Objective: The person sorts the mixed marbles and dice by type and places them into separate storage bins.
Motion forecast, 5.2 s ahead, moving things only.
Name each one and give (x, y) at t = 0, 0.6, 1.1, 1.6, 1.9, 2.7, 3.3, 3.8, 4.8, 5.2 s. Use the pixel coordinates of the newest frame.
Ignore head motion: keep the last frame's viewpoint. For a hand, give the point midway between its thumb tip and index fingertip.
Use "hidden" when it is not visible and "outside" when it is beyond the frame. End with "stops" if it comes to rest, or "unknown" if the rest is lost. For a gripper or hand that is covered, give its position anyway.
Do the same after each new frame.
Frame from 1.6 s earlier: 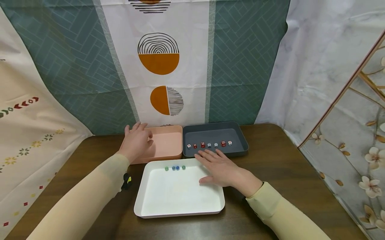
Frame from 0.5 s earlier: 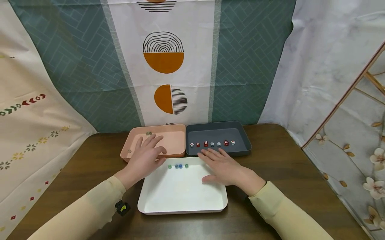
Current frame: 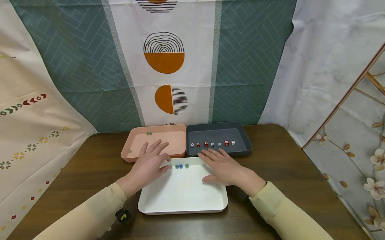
green marble: (170, 167) (170, 167) (170, 167) (170, 167) (170, 167) (170, 168) (166, 160) (163, 154) (156, 144) (154, 141)

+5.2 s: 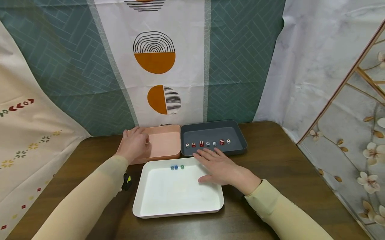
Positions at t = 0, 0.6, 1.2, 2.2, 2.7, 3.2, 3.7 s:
left hand: (145, 144) (146, 140) (147, 138) (147, 139) (145, 137) (144, 138) (156, 147)

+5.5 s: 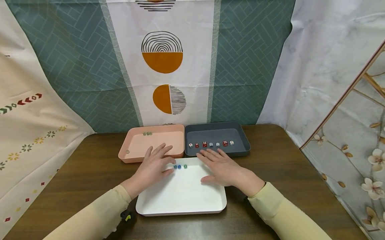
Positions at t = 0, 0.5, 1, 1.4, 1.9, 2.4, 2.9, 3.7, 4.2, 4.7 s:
light blue marble: (175, 167) (175, 167) (175, 169) (175, 170) (174, 170) (174, 169) (174, 167) (168, 159) (164, 149) (159, 143)
left hand: (171, 169) (172, 170) (171, 171) (171, 172) (171, 173) (170, 172) (170, 170) (166, 161) (161, 152) (155, 145)

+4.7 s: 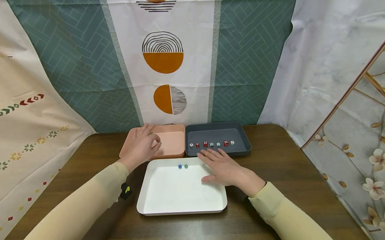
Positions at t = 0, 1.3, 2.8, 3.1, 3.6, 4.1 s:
light blue marble: (160, 143) (155, 138) hidden (157, 133) stops
left hand: (156, 145) (152, 139) (150, 136) (149, 138) (156, 148) (169, 161)

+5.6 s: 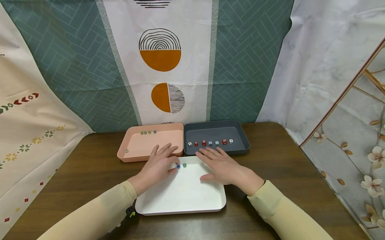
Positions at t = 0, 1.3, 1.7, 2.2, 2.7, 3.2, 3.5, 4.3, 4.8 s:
dark blue marble: (178, 167) (176, 163) (175, 159) (170, 152) (163, 141) (158, 136) (156, 136) stops
left hand: (175, 169) (172, 165) (171, 161) (166, 154) (159, 144) (154, 139) stops

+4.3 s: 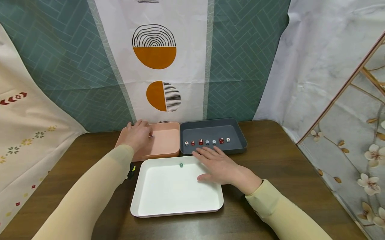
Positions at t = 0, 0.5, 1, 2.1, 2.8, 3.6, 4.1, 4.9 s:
dark blue marble: (151, 137) (149, 135) (165, 132) (165, 132) (165, 132) hidden hidden hidden
left hand: (149, 137) (149, 137) (147, 136) (164, 154) (170, 162) (176, 169) stops

